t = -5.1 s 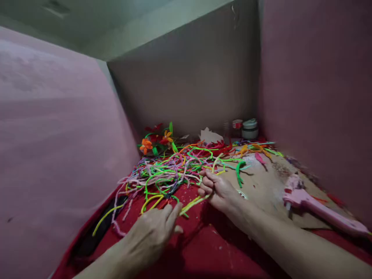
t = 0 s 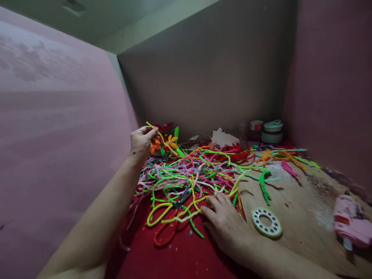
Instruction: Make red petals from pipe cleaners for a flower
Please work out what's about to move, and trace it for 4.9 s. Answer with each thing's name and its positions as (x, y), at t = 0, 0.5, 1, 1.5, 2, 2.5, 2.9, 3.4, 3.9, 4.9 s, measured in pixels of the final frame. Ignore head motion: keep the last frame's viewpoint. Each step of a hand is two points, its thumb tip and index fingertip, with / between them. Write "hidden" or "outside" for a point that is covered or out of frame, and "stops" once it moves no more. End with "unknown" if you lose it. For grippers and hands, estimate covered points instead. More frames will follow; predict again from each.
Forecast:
yellow pipe cleaner: (162, 139) (124, 211) (135, 189) stops
pipe cleaner flower bouquet: (166, 139) (166, 139) (164, 137) (170, 133) (173, 135) (171, 136) stops
left hand: (158, 129)/(159, 130) (148, 157)/(148, 158) (170, 147)/(167, 140) (175, 130)/(175, 129) (179, 126)/(177, 122) (171, 131)/(172, 126) (171, 148)/(172, 148) (182, 146)/(180, 143) unknown
right hand: (206, 221)/(201, 213) (208, 220)/(203, 216) (209, 216)/(199, 214) (206, 211)/(199, 213) (200, 216)/(202, 221) (206, 214)/(199, 217) (206, 216)/(199, 219) (199, 216)/(203, 221) (200, 215)/(203, 223) (205, 214)/(199, 219)

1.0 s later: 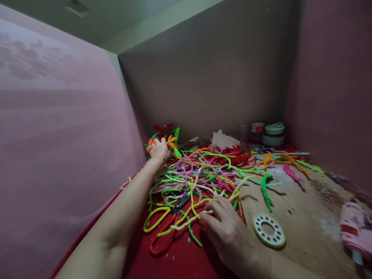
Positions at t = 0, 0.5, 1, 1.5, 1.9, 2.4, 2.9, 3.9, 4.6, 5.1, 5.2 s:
pipe cleaner flower bouquet: (164, 139) (169, 135) (173, 136) (171, 137) stops
pink pipe cleaner: hidden hidden hidden hidden hidden hidden hidden (171, 136) (190, 157) (193, 193) (190, 192)
left hand: (170, 148)/(166, 141) (175, 131)/(175, 131) (179, 128)/(177, 123) (171, 132)/(172, 128) (171, 149)/(172, 149) (182, 147)/(180, 145) unknown
right hand: (209, 222)/(199, 220) (206, 217)/(199, 219) (199, 221)/(201, 227) (206, 221)/(198, 223) (205, 222)/(199, 225) (199, 221)/(202, 227) (199, 221)/(202, 229) (205, 221)/(198, 226) (218, 210)/(212, 191) (216, 208)/(214, 212) (217, 207)/(213, 209)

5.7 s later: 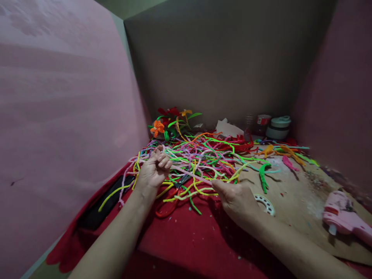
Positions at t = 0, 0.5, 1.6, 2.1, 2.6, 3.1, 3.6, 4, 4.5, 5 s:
pink pipe cleaner: (189, 173) (180, 172) (193, 175) (187, 176) (214, 108) (184, 155) (188, 158) (179, 169) (182, 174) (183, 176)
pink pipe cleaner: hidden hidden hidden (190, 160) (233, 91) (184, 151) (188, 155) (176, 166) (179, 171) (182, 172)
left hand: (162, 152)/(159, 149) (145, 141)/(146, 141) (179, 165)/(180, 166) (182, 169)/(186, 170) (174, 168)/(178, 167) (175, 170)/(178, 169) (188, 172)/(192, 173) (191, 172)/(196, 163) (175, 156)/(173, 167) (157, 148)/(156, 158)
right hand: (221, 190)/(214, 194) (215, 182)/(214, 188) (205, 170)/(203, 169) (191, 170)/(187, 167) (218, 135)/(219, 140) (202, 160)/(199, 162) (208, 167)/(204, 166) (200, 180)/(198, 179) (199, 189)/(196, 191) (213, 203)/(205, 205)

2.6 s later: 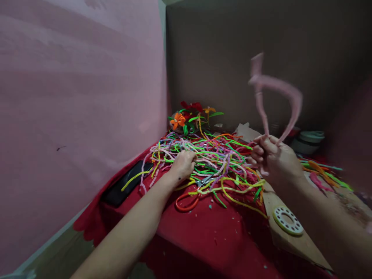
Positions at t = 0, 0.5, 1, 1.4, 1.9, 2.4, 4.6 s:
pink pipe cleaner: (261, 109) (211, 151) (212, 155) (204, 164) (208, 169) (207, 172) hidden
pink pipe cleaner: (292, 93) (211, 146) (212, 152) (202, 160) (206, 166) (205, 167) hidden
left hand: (194, 162)/(197, 162) (196, 164)/(198, 164) (211, 169)/(213, 171) (224, 169)/(225, 162) (205, 150)/(200, 161) (184, 139)/(181, 149) (235, 107)/(233, 107)
right hand: (258, 137)/(258, 142) (230, 159)/(226, 161) (233, 168)/(228, 166) (225, 179)/(221, 178) (226, 187)/(218, 189) (235, 204)/(224, 205) unknown

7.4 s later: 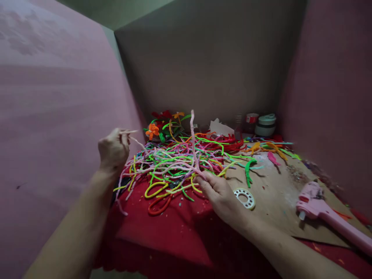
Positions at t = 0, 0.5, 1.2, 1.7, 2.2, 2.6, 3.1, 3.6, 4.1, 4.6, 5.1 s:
pink pipe cleaner: (180, 167) (165, 194) (161, 194) (163, 192) (167, 222) (167, 222) (158, 192) hidden hidden hidden hidden
pink pipe cleaner: (193, 143) (169, 191) (172, 188) (177, 186) (171, 201) (171, 201) (162, 184) hidden hidden hidden hidden
left hand: (129, 134)/(132, 134) (162, 152)/(165, 147) (182, 174)/(184, 176) (182, 166)/(184, 167) (192, 172)/(197, 162) (194, 179)/(197, 170) (168, 152)/(174, 149) (189, 174)/(190, 154) (197, 186)/(200, 167) (196, 183)/(200, 167) (195, 182)/(200, 168)
right hand: (196, 180)/(195, 189) (191, 207)/(196, 201) (201, 200)/(197, 200) (201, 201)/(196, 200) (184, 210)/(183, 195) (189, 187)/(186, 184) (192, 181)/(187, 185) (189, 172)/(186, 169) (235, 143)/(233, 143) (235, 133)/(233, 134) (237, 138)/(235, 140)

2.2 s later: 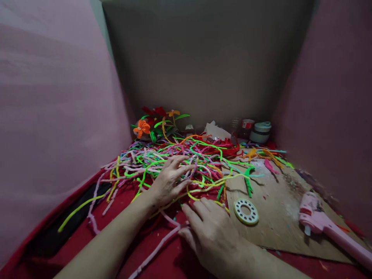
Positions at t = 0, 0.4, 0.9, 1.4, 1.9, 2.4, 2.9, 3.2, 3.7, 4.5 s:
pink pipe cleaner: (160, 245) (160, 245) (148, 205) hidden hidden hidden hidden hidden hidden hidden
pink pipe cleaner: (171, 221) (171, 221) (157, 197) hidden hidden hidden hidden hidden hidden hidden
red pipe cleaner: hidden hidden hidden hidden hidden hidden (223, 144) (221, 143) (256, 141) (216, 150)
left hand: (191, 180)/(196, 168) (191, 187)/(195, 176) (165, 156)/(171, 153) (188, 183)/(190, 160) (195, 196)/(198, 174) (194, 192)/(198, 173) (193, 191)/(198, 174) (193, 191)/(198, 174) (192, 189)/(197, 172) (205, 153)/(202, 161)
right hand: (182, 229)/(181, 209) (189, 200)/(185, 196) (191, 191)/(185, 195) (185, 180)/(182, 175) (233, 149)/(230, 148) (235, 139)/(232, 139) (237, 144)/(234, 145) (234, 148)/(231, 149) (275, 134)/(281, 139) (246, 155)/(247, 156)

